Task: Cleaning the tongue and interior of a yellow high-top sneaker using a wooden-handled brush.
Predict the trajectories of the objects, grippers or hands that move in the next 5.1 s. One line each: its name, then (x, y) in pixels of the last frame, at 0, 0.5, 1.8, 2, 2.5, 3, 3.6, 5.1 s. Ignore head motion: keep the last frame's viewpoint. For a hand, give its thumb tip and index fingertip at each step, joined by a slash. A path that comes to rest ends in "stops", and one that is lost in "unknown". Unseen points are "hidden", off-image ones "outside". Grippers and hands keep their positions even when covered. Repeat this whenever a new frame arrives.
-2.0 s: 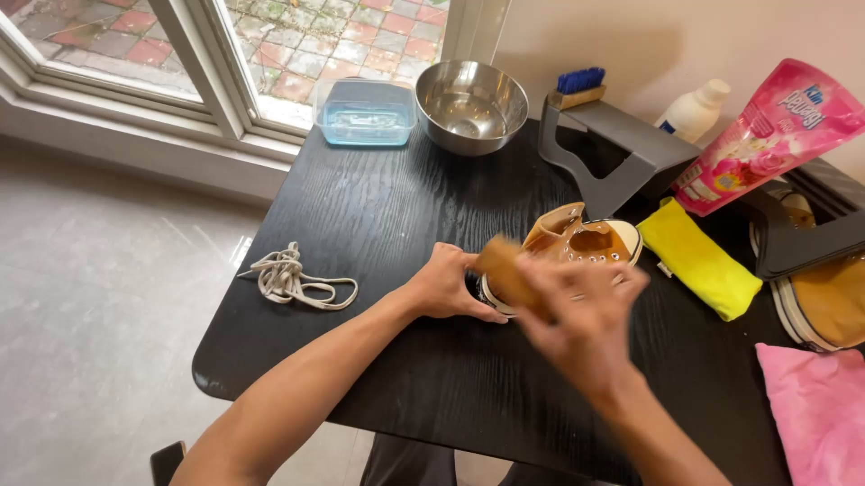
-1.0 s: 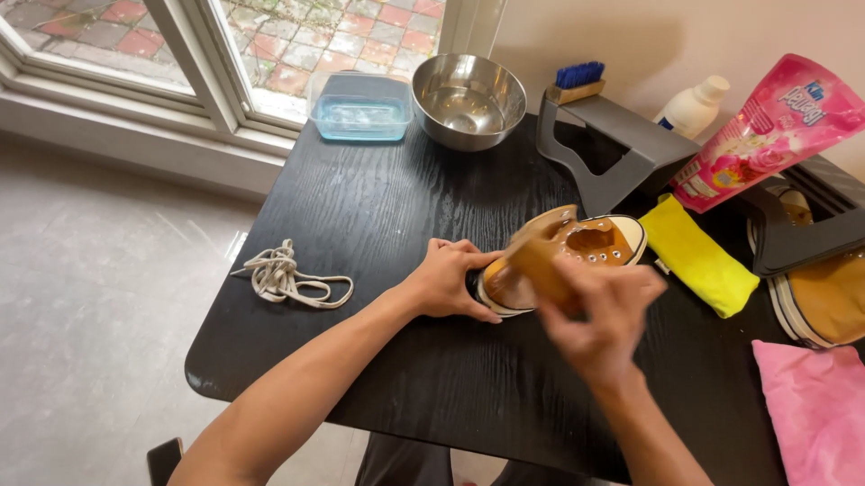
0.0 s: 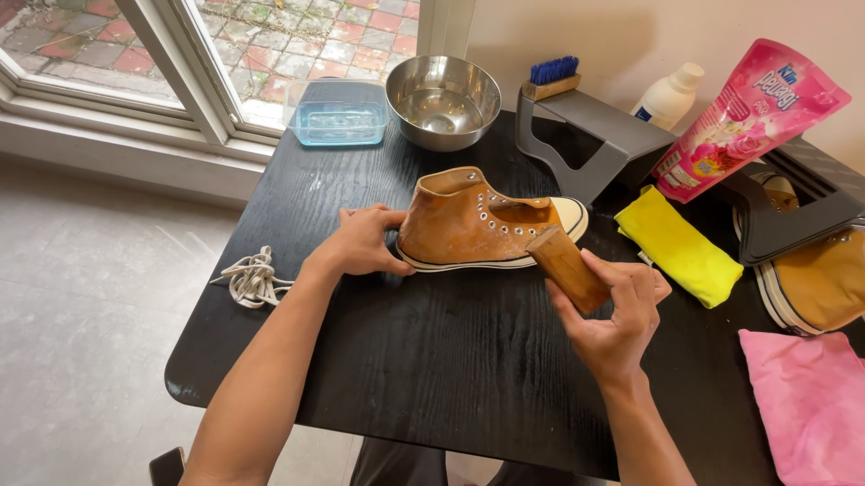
yellow high-top sneaker: (484, 229) (479, 231) (508, 244) (508, 244) (504, 240) (504, 237) stops
wooden brush with brown bristles: (569, 270) (576, 270) (565, 296) (549, 314) (533, 340) (533, 333) (537, 326) (525, 299)
left hand: (413, 275)/(402, 247) (423, 296)/(408, 253) (503, 276)/(514, 285) (491, 287)/(508, 286) (503, 265)/(518, 267) (504, 265)/(518, 263) (500, 262)/(518, 261) (493, 256)/(500, 261)
right hand: (549, 279)/(588, 252) (566, 284)/(590, 249) (556, 322)/(585, 286) (536, 336)/(562, 300) (533, 356)/(536, 319) (541, 346)/(531, 311) (544, 339)/(537, 314) (536, 307)/(523, 293)

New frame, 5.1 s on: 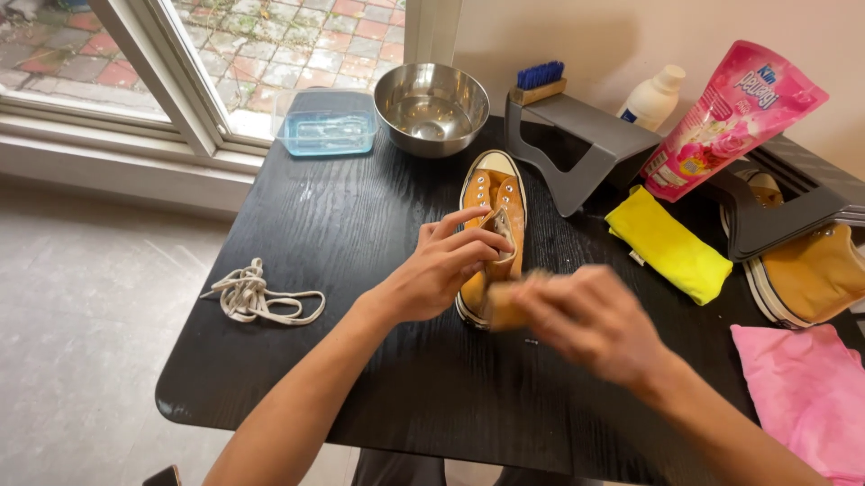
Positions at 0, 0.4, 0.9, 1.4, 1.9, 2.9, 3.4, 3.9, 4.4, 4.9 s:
wooden brush with brown bristles: (519, 304) (517, 286) (519, 280) (506, 296) (506, 296) (495, 319) (505, 313) (511, 290) (504, 291) (490, 327)
right hand: (530, 312)/(516, 298) (534, 300)/(517, 290) (533, 300)/(522, 282) (524, 304)/(501, 304) (520, 309)/(498, 306) (504, 329)/(486, 316) (512, 326)/(505, 305) (515, 298)/(520, 275) (513, 309)/(508, 284) (495, 339)/(479, 320)

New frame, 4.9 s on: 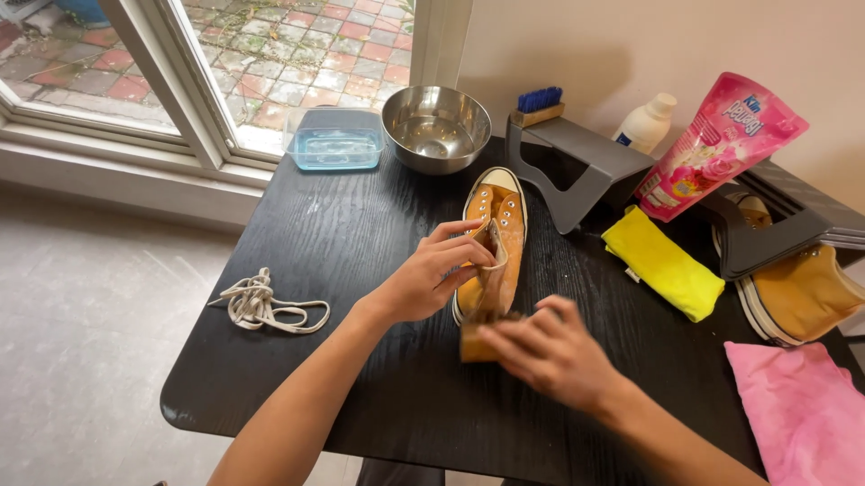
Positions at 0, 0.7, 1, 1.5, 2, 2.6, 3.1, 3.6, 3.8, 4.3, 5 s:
wooden brush with brown bristles: (492, 339) (508, 314) (503, 324) (511, 310) (508, 314) (512, 314) (522, 293) (508, 309) (496, 332) (494, 339) (482, 347)
right hand: (496, 350)/(481, 331) (514, 333)/(510, 303) (512, 337)/(499, 313) (522, 325)/(512, 298) (523, 325)/(508, 300) (522, 325)/(512, 301) (529, 309)/(529, 282) (520, 323)/(513, 300) (505, 345)/(499, 327) (503, 350)/(497, 334) (488, 357)/(485, 340)

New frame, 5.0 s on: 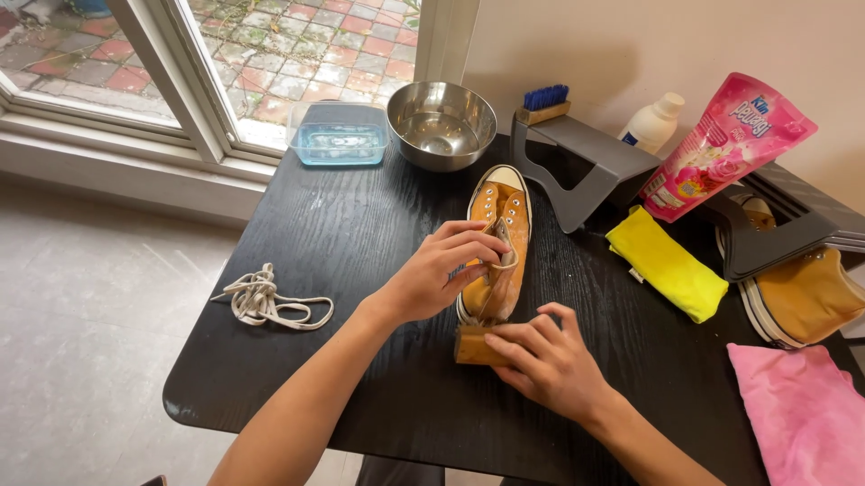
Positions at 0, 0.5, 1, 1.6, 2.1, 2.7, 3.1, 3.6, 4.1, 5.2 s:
wooden brush with brown bristles: (487, 346) (491, 349) (503, 344) (513, 339) (509, 341) (499, 348) (511, 344) (509, 348) (515, 342) (525, 332)
right hand: (492, 356)/(490, 338) (498, 359)/(492, 342) (515, 354)/(508, 340) (521, 348)/(526, 333) (516, 353)/(520, 336) (510, 360)/(505, 339) (517, 354)/(517, 333) (520, 359)/(514, 336) (523, 351)/(521, 328) (538, 339)/(534, 320)

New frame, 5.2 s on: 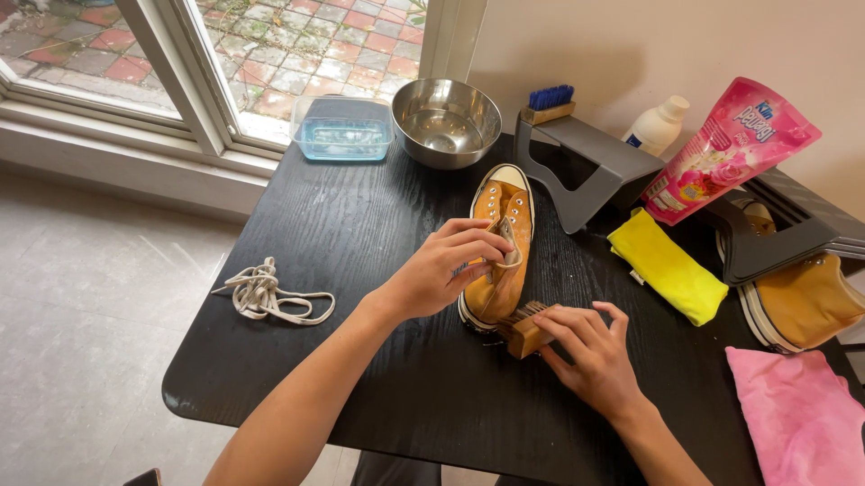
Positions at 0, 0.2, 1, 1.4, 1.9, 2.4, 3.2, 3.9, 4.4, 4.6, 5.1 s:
wooden brush with brown bristles: (528, 331) (527, 331) (494, 349) (502, 350) (530, 322) (542, 301) (544, 296) (536, 304) (543, 298) (537, 305) (545, 292)
left hand: (490, 267)/(502, 267) (489, 266)/(499, 267) (489, 266)/(500, 267) (489, 267)/(501, 266) (491, 268)/(501, 267) (495, 265)/(502, 266) (495, 263)/(502, 265) (494, 264)/(501, 264) (499, 265)/(506, 257) (497, 267)/(501, 249) (495, 266)/(496, 255)
right hand: (541, 338)/(538, 319) (538, 340)/(536, 322) (501, 361)/(494, 336) (513, 359)/(508, 335) (541, 328)/(538, 314) (553, 310)/(547, 292) (550, 304)/(546, 286) (542, 312)/(541, 293) (549, 309)/(551, 285) (546, 316)/(540, 295) (552, 302)/(553, 281)

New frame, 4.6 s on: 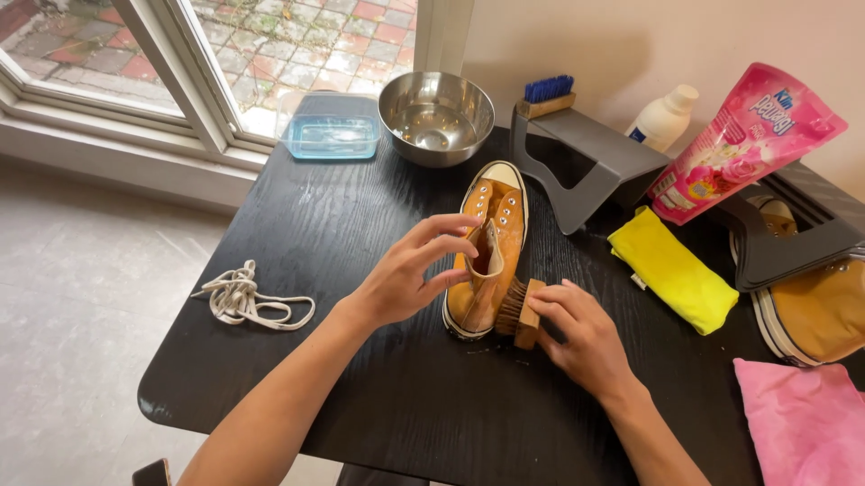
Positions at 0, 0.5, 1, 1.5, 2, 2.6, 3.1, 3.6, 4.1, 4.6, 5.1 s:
left hand: (473, 275)/(476, 256) (471, 273)/(472, 262) (468, 271)/(464, 267) stops
right hand: (534, 323)/(525, 302) (540, 308)/(539, 288) (527, 319)/(523, 303) (529, 323)/(527, 307) (535, 310)/(535, 295) (520, 328)/(519, 313) (535, 316)/(535, 299) (526, 325)/(524, 309) (534, 320)/(531, 302) (534, 324)/(529, 305) (529, 329)/(525, 311)

